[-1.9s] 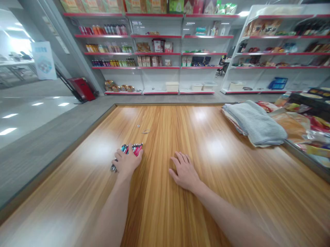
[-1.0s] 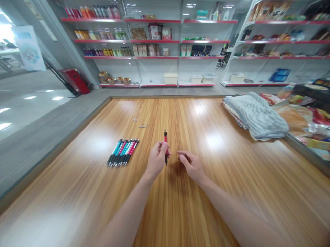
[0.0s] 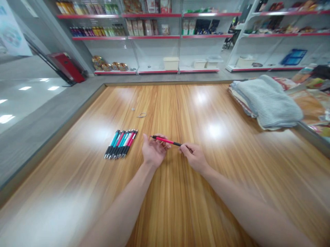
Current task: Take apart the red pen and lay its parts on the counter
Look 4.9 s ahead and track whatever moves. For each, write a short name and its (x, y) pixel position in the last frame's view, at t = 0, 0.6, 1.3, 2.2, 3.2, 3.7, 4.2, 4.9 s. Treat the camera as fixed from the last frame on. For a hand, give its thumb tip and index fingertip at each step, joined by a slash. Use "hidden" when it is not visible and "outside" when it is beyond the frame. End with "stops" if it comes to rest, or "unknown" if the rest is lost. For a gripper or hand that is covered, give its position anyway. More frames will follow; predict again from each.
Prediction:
red pen barrel: (165, 141) (177, 166) (179, 168) (181, 169) (180, 158) (177, 164) stops
black pen grip section: (177, 144) (182, 152) (182, 152) hidden (175, 144) (173, 150) stops
left hand: (147, 133)/(161, 138) (184, 155)/(180, 153) (183, 154)/(183, 154) (184, 155)/(183, 159) (174, 143)/(175, 141) (173, 141)/(176, 145) stops
right hand: (182, 147)/(179, 152) (184, 145)/(182, 150) (184, 145)/(181, 150) (181, 146)/(184, 152) (177, 152)/(177, 162) (174, 156)/(173, 165) stops

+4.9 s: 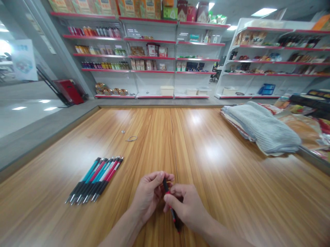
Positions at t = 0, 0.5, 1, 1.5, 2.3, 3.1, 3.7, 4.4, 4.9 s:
red pen barrel: (173, 209) (172, 209) (171, 209) (167, 209) (166, 208) (167, 207) (168, 205) (166, 210) (167, 209)
left hand: (165, 174)/(168, 177) (164, 172)/(168, 177) (163, 174)/(169, 177) (166, 172)/(170, 175) (164, 172)/(171, 174) (166, 172)/(174, 174) (167, 173)/(174, 174) (167, 174)/(173, 177) (168, 174)/(172, 177)
right hand: (165, 196)/(166, 209) (165, 197)/(167, 207) (165, 198)/(166, 208) (162, 194)/(165, 205) (164, 192)/(166, 201) (165, 189)/(165, 194) (164, 191)/(167, 195) stops

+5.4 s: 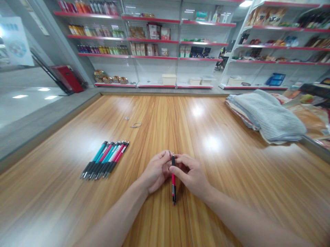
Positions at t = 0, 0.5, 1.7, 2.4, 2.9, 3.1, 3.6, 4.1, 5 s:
red pen barrel: (174, 182) (167, 176) (165, 174) stops
black pen grip section: (173, 161) (175, 160) (168, 155) stops
small silver pen tip: (172, 154) (179, 154) (178, 141) (177, 144) (178, 144) (176, 144) (181, 143) stops
right hand: (172, 167)/(173, 167) (179, 158)/(177, 157) (181, 147)/(179, 141) (177, 147)/(180, 143) (178, 145)/(178, 144) (178, 146)/(176, 144) (183, 143)/(183, 145) (181, 146)/(178, 145) (182, 146)/(179, 143)

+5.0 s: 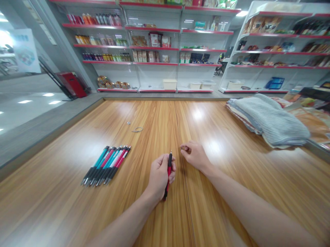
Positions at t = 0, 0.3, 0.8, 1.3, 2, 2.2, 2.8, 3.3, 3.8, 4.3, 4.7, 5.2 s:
red pen barrel: (168, 179) (168, 179) (169, 179) (176, 172) (178, 174) stops
black pen grip section: (170, 160) (170, 160) (171, 160) (180, 154) (181, 155) (181, 156) (180, 157) (178, 156) stops
left hand: (170, 155)/(174, 159) (171, 155)/(174, 159) (171, 155)/(172, 156) (179, 159)/(178, 166) (183, 166)/(182, 171) (183, 166)/(182, 173) (182, 166)/(184, 172) (181, 165)/(185, 172) (182, 164)/(187, 172) (181, 165)/(185, 171) stops
right hand: (184, 150)/(181, 148) (184, 151)/(180, 148) (184, 150)/(181, 148) (179, 154)/(183, 161) (180, 154)/(184, 161) (180, 155)/(185, 161) (182, 157)/(178, 159) (180, 157)/(178, 158) (179, 158)/(178, 158) (179, 159)/(175, 153) stops

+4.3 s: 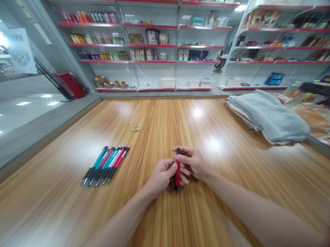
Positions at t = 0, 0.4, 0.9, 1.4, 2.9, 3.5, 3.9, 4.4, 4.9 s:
red pen barrel: (177, 175) (177, 174) (177, 175) (177, 174) (176, 173) (170, 178) (169, 181) stops
black pen grip section: (178, 154) (177, 154) (177, 153) (176, 153) (176, 151) (178, 150) (180, 148) (187, 147) (179, 151)
left hand: (181, 163)/(185, 169) (180, 163)/(184, 168) (180, 163)/(183, 168) (180, 162)/(182, 167) (177, 158)/(181, 162) (176, 161)/(182, 164) (177, 159)/(179, 167) stops
right hand: (178, 157)/(174, 151) (179, 156)/(174, 150) (179, 155)/(175, 149) (179, 154)/(177, 148) (179, 154)/(176, 147) (180, 151)/(178, 145) (182, 150)/(180, 143) (188, 147)/(188, 145) (178, 157)/(177, 150)

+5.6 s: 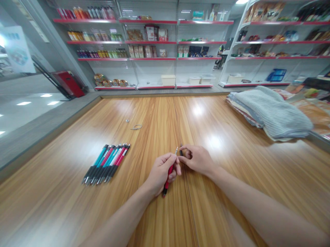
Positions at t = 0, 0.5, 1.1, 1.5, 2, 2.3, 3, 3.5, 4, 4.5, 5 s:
black pen grip section: (181, 153) (182, 155) (183, 158) (183, 158) (183, 158) (183, 158) (184, 158) (184, 157) (184, 157) (184, 159) (185, 161)
right hand: (180, 158)/(181, 152) (183, 163)/(182, 152) (184, 166)/(184, 154) (184, 167)/(183, 154) (185, 166)/(184, 154) (185, 167)/(183, 154) (185, 167)/(184, 154) (185, 166)/(184, 154) (185, 166)/(183, 154) (185, 159)/(183, 151) (185, 155)/(179, 147)

